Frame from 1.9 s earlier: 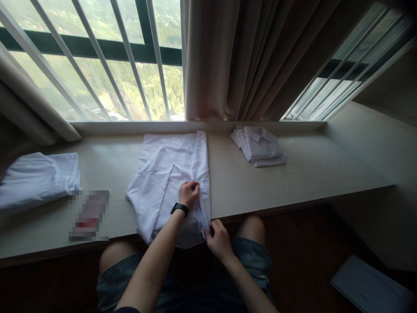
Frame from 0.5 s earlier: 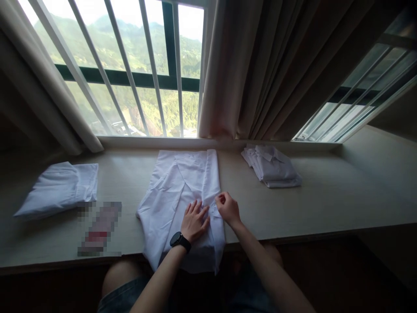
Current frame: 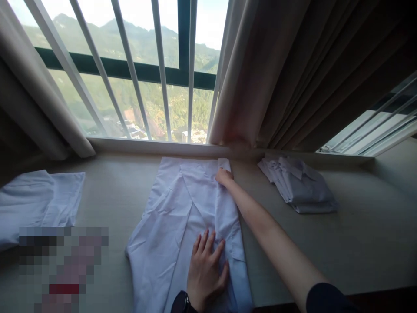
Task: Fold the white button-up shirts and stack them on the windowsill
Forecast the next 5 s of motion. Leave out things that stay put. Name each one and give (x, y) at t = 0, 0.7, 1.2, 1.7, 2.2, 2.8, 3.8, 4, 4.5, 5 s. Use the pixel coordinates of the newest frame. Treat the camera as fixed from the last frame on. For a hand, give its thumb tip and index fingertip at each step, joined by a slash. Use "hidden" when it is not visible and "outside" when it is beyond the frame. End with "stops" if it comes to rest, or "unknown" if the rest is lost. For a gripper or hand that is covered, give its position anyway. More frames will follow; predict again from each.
white button-up shirt: (188, 233) (189, 233) (191, 233) (189, 238) (187, 243) (195, 250) (196, 245) (196, 249) (197, 242) (188, 246)
left hand: (226, 263)/(227, 242) (224, 263)/(226, 241) (228, 271)/(229, 249) (230, 276)/(227, 252) (220, 276)/(220, 251) outside/(128, 299) outside/(123, 306) (168, 228)/(167, 217) (187, 182)/(181, 181) (137, 176)/(142, 167)
right hand: (216, 176)/(219, 173) (211, 173)/(212, 172) (199, 174)/(204, 168) (182, 186)/(182, 176) (176, 197)/(174, 186) (186, 216)/(188, 203) (185, 219)/(187, 206) (187, 218)/(188, 205) (186, 214)/(191, 199) (185, 215)/(189, 201)

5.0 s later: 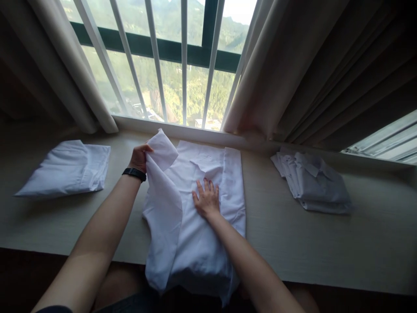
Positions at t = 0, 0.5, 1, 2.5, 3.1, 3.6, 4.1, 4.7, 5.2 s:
white button-up shirt: (194, 217) (193, 215) (193, 212) (198, 222) (199, 223) (201, 229) (211, 232) stops
left hand: (155, 151)/(159, 145) (152, 154)/(160, 143) (150, 153)/(157, 138) (156, 249)/(150, 261) (153, 269)/(153, 262) (158, 276)/(157, 257) (180, 290)/(194, 256) (174, 286)/(190, 255) (182, 287)/(194, 260)
right hand: (194, 193)/(198, 181) (198, 163)/(198, 161) (198, 154)/(199, 154) (186, 195)/(188, 184) (189, 210)/(192, 196) (188, 218)/(193, 203) (204, 200)/(204, 196) (208, 196)/(210, 196) (209, 184)/(206, 178)

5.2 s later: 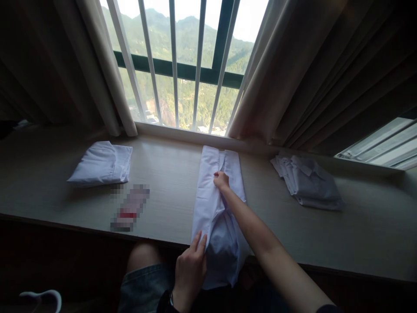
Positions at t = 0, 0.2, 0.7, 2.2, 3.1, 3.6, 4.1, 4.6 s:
white button-up shirt: (220, 215) (221, 211) (222, 219) (223, 214) (229, 219) (232, 226) (242, 226) (243, 223)
left hand: (199, 255)/(207, 236) (198, 260)/(203, 240) (192, 277)/(195, 274) (227, 233)/(233, 221) (183, 242)/(183, 234) (194, 264)/(195, 254) (201, 182)/(201, 181) (188, 194)/(180, 181)
right hand: (217, 179)/(214, 174) (215, 187)/(213, 179) (226, 218)/(222, 210) (242, 219)/(239, 214) (249, 230)/(251, 217) (253, 227)/(252, 216) (251, 251)/(255, 238) (249, 242)/(247, 231)

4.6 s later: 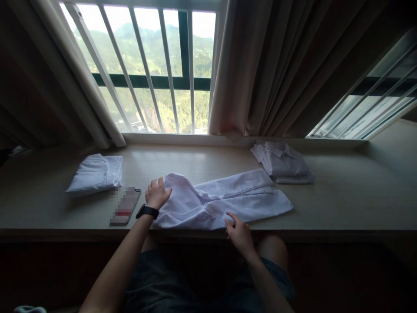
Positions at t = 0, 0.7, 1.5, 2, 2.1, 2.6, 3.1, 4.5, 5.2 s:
white button-up shirt: (220, 203) (224, 201) (227, 203) (229, 202) (230, 203) (231, 203) (219, 202) (208, 199) (217, 201)
left hand: (172, 187)/(164, 177) (169, 204)/(162, 197) (197, 213)/(196, 206) (175, 218)/(176, 218) (175, 215)/(174, 218) (170, 211)/(169, 213) (200, 208)/(200, 197) (208, 198)/(209, 190) (207, 205)/(204, 191)
right hand: (226, 217)/(226, 209) (250, 200)/(253, 193) (249, 201)/(248, 194) (209, 207)/(208, 205) (209, 204)/(209, 203) (209, 203)/(210, 200) (216, 201)/(216, 192) (277, 193)/(278, 188) (262, 203)/(262, 194)

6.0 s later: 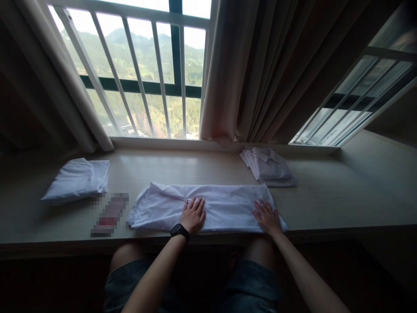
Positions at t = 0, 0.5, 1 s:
left hand: (205, 212)/(206, 201) (218, 212)/(217, 200) (217, 210)/(218, 200)
right hand: (255, 212)/(256, 202) (266, 200)/(268, 203) unknown

